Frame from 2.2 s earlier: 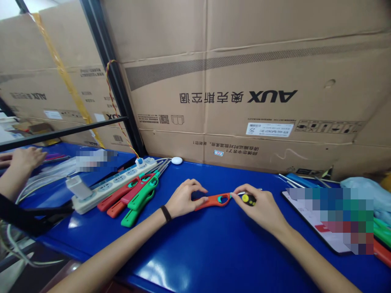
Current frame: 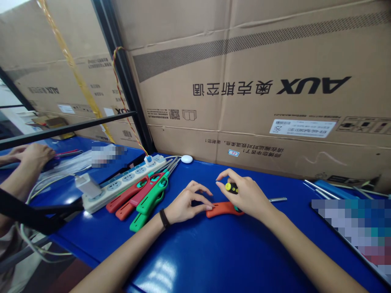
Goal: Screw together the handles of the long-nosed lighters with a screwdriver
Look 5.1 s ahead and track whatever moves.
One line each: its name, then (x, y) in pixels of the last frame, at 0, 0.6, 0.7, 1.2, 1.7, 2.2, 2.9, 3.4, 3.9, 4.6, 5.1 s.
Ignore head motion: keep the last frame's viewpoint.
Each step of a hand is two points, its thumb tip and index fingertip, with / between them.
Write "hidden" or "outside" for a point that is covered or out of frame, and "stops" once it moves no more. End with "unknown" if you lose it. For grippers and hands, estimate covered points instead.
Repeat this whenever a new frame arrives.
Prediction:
black and yellow screwdriver: (232, 188) (244, 175) (241, 174) (230, 165) (222, 171) (219, 173) (218, 174) (219, 174) (207, 179) (205, 185) (217, 188)
left hand: (212, 209)/(215, 209) (212, 224)/(215, 209) (212, 224)/(213, 208) (212, 218)/(214, 202) stops
right hand: (220, 184)/(219, 182) (226, 169)/(228, 171) (222, 167)/(224, 170) (212, 153)/(215, 163) (214, 154)/(217, 170) (209, 159)/(213, 174) (207, 160)/(212, 175) (209, 159)/(213, 174) (196, 177)/(207, 170) (194, 191)/(197, 177) (210, 182)/(202, 169)

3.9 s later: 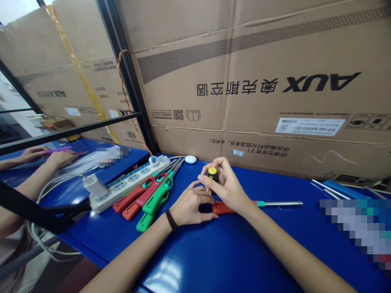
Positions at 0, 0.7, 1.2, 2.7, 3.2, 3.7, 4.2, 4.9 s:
orange long-nosed lighter: (231, 209) (238, 211) (238, 211) (236, 212) (221, 212) (225, 209) (234, 209) (235, 209)
black and yellow screwdriver: (213, 178) (212, 184) (224, 187) (220, 183) (221, 188) (226, 193) (222, 186) (220, 183)
right hand: (203, 176)/(213, 170) (201, 190)/(203, 177) (217, 182)/(208, 168) (209, 187)/(206, 181) (216, 192)/(202, 178) (220, 200)/(203, 179) (217, 190)/(203, 173) (212, 185)/(214, 183)

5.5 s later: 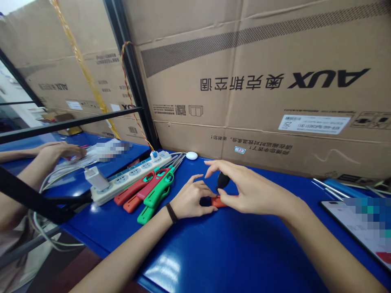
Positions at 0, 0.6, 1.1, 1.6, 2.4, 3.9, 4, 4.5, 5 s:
orange long-nosed lighter: (222, 202) (237, 201) stops
red long-nosed lighter: (153, 182) (153, 182) (153, 182) (153, 182) (148, 177) (227, 231) (234, 240) (238, 235) (238, 235)
black and yellow screwdriver: (222, 181) (227, 178) (224, 179) (220, 176) (236, 169) (282, 168) (286, 164) (287, 167) (288, 168)
left hand: (217, 210)/(216, 202) (218, 210)/(218, 200) (217, 210)/(218, 200) (219, 211)/(218, 202) (139, 185)/(139, 177) (190, 230)/(195, 221) (196, 229)/(201, 221) (188, 197)/(185, 197) (190, 200)/(189, 203)
right hand: (220, 187)/(208, 178) (225, 183)/(211, 167) (209, 178)/(208, 173) (220, 182)/(209, 169) (226, 171)/(229, 170) (271, 167)/(278, 151) (273, 166)/(278, 150) (273, 169)/(278, 155) (275, 169)/(277, 153)

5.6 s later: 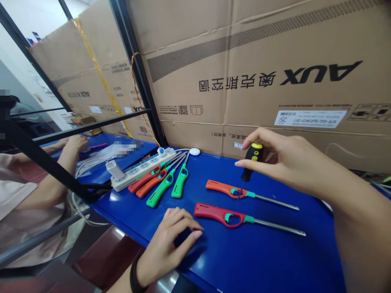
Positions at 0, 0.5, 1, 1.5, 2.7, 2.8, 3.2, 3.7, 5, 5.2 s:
red long-nosed lighter: (229, 217) (229, 217) (229, 217) (229, 217) (234, 225) (237, 233) stops
black and yellow screwdriver: (251, 163) (247, 168) (248, 168) (244, 169) (206, 185) (200, 190) (200, 188) (199, 188) (198, 191) (197, 193)
left hand: (200, 236)/(203, 236) outside (217, 252)/(216, 255) (196, 201)/(197, 203) (204, 227)/(206, 210) (205, 229)/(208, 211) (206, 228)/(208, 211) (206, 228)/(209, 211) (207, 229)/(209, 213) (208, 224)/(204, 208)
right hand: (240, 163)/(244, 151) (236, 168)/(239, 156) (236, 169)/(241, 157) (233, 170)/(239, 159) (196, 186)/(199, 174) (190, 192)/(192, 179) (190, 191)/(192, 180) (189, 193)/(191, 181) (199, 194)/(182, 174) (186, 198)/(188, 189)

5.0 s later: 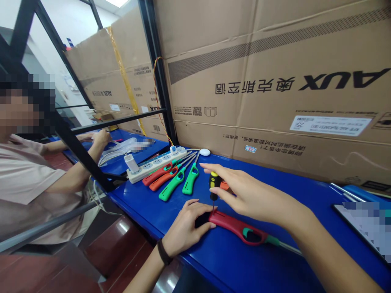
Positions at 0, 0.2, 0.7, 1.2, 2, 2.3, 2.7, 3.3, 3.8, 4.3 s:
red long-nosed lighter: (247, 233) (247, 233) (250, 235) (249, 234) (249, 234) (240, 231) (233, 228) (248, 238) (249, 242) (249, 244)
black and yellow screwdriver: (214, 186) (213, 189) (207, 192) (222, 184) (218, 179) (222, 184) (219, 184) (213, 192) (208, 189) (216, 188)
left hand: (217, 226)/(219, 211) (219, 221)/(216, 206) (209, 207)/(212, 217) (218, 201)/(217, 206) (219, 199)/(220, 204) (220, 201)/(224, 204) (216, 219)/(212, 197) (215, 211)/(216, 209) (212, 208)/(218, 210) (213, 206)/(214, 215)
right hand: (215, 189)/(199, 169) (202, 191)/(204, 184) (214, 197)/(195, 189) (209, 192)/(216, 181) (213, 184)/(212, 172) (217, 184)/(207, 174) (213, 187)/(204, 174) (197, 196)/(193, 183) (208, 192)/(198, 179) (211, 197)/(199, 178)

